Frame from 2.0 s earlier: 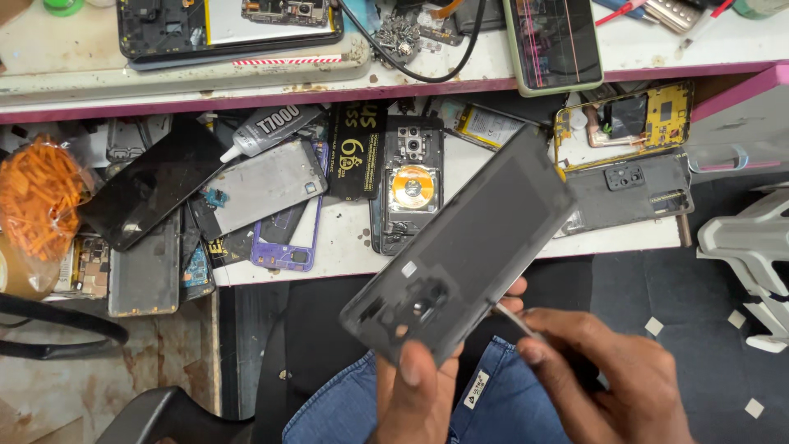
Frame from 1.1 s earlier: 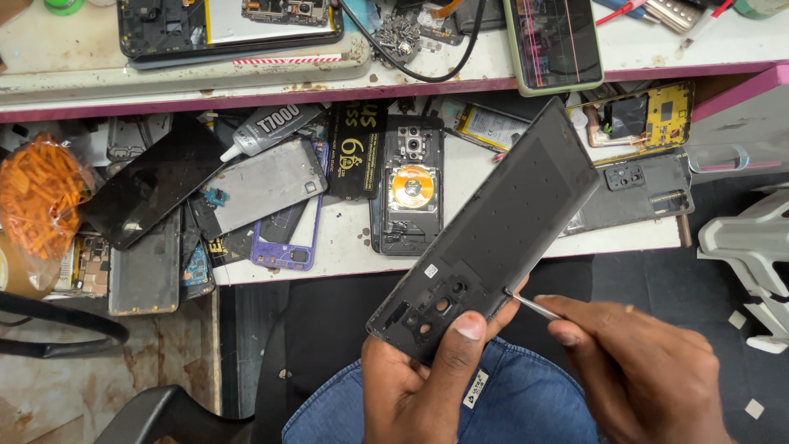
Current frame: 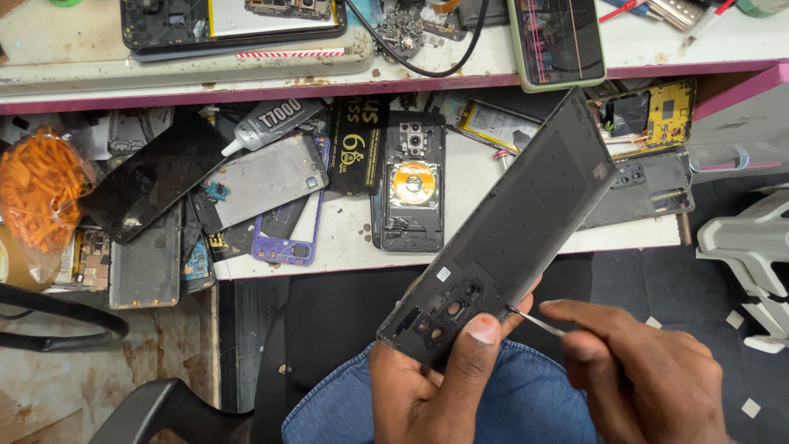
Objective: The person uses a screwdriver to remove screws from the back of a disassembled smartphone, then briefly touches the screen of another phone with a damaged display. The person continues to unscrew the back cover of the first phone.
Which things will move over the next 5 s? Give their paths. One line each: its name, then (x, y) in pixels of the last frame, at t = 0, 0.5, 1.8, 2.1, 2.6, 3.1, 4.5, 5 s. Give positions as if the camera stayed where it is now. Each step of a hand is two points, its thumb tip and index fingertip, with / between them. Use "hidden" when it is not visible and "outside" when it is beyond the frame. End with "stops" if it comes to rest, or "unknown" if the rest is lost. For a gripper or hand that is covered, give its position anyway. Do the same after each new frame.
dark gray phone back cover: (499, 229) (495, 230) (482, 226) (482, 225) (483, 219) (499, 213) (469, 231) (432, 251)
left hand: (485, 311)/(491, 254) (483, 312)/(492, 256) (477, 306)/(492, 255) (480, 306)/(489, 257) (481, 324)/(491, 305) (481, 319)/(498, 308) (448, 317)/(458, 284) (418, 306)/(428, 295)
right hand: (556, 330)/(557, 309) (537, 341)/(553, 309) (547, 338)/(541, 317) (541, 336)/(545, 319) (537, 343)/(554, 319) (537, 351)/(545, 326) (627, 283)/(615, 282) (600, 248)/(608, 223)

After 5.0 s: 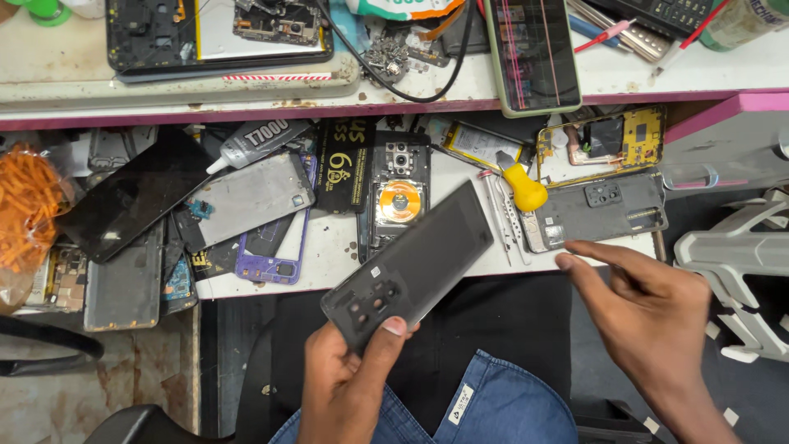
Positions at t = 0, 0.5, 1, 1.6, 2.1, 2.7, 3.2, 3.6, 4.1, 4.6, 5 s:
dark gray phone back cover: (409, 268) (372, 305) (401, 280) (360, 264) (329, 268) (314, 279) (320, 282) (322, 283) (318, 280) (309, 278) (305, 276)
metal tweezers: hidden hidden hidden hidden hidden (470, 392) (466, 385) (475, 390) (492, 405) (477, 383) (479, 389)
left hand: (396, 323)/(407, 312) (363, 306)/(366, 292) (384, 301)/(395, 270) (304, 294)/(409, 241) (263, 328)/(373, 225) (269, 355)/(359, 231) (282, 356)/(356, 239) (284, 358)/(358, 240) (285, 358)/(373, 251) (279, 366)/(360, 238) (269, 379)/(361, 233)
right hand: (571, 260)/(577, 236) (579, 261)/(568, 254) (501, 337)/(496, 341) (532, 345)/(500, 321) (484, 402)/(468, 376) (472, 401)/(462, 369) (480, 386)/(480, 367) (474, 396)/(476, 374) (478, 415)/(486, 382) (469, 393)/(474, 356) (476, 395)/(472, 371)

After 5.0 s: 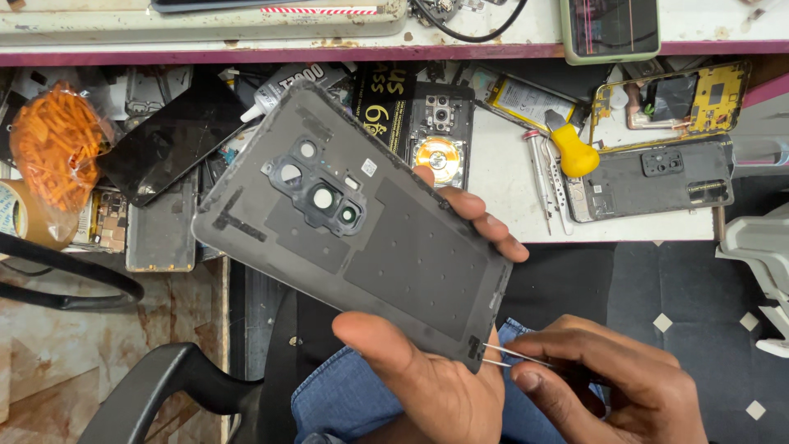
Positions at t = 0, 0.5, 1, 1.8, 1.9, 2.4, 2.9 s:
dark gray phone back cover: (360, 222) (367, 212) (359, 208) (367, 208) stops
metal tweezers: (524, 361) (520, 362) (523, 356) (512, 360) (511, 357) (512, 359) (539, 348)
left hand: (321, 330)/(420, 181) (328, 317)/(432, 173) (321, 298)/(420, 168) (334, 307)/(433, 187) (332, 302)/(437, 193) (343, 289)/(446, 209) (340, 288)/(430, 205)
right hand: (521, 367)/(518, 343) (520, 379)/(520, 359) (516, 369)/(515, 345) (514, 368)/(526, 349) (511, 366)/(524, 345) (528, 368)/(531, 350) (523, 356)/(534, 321)

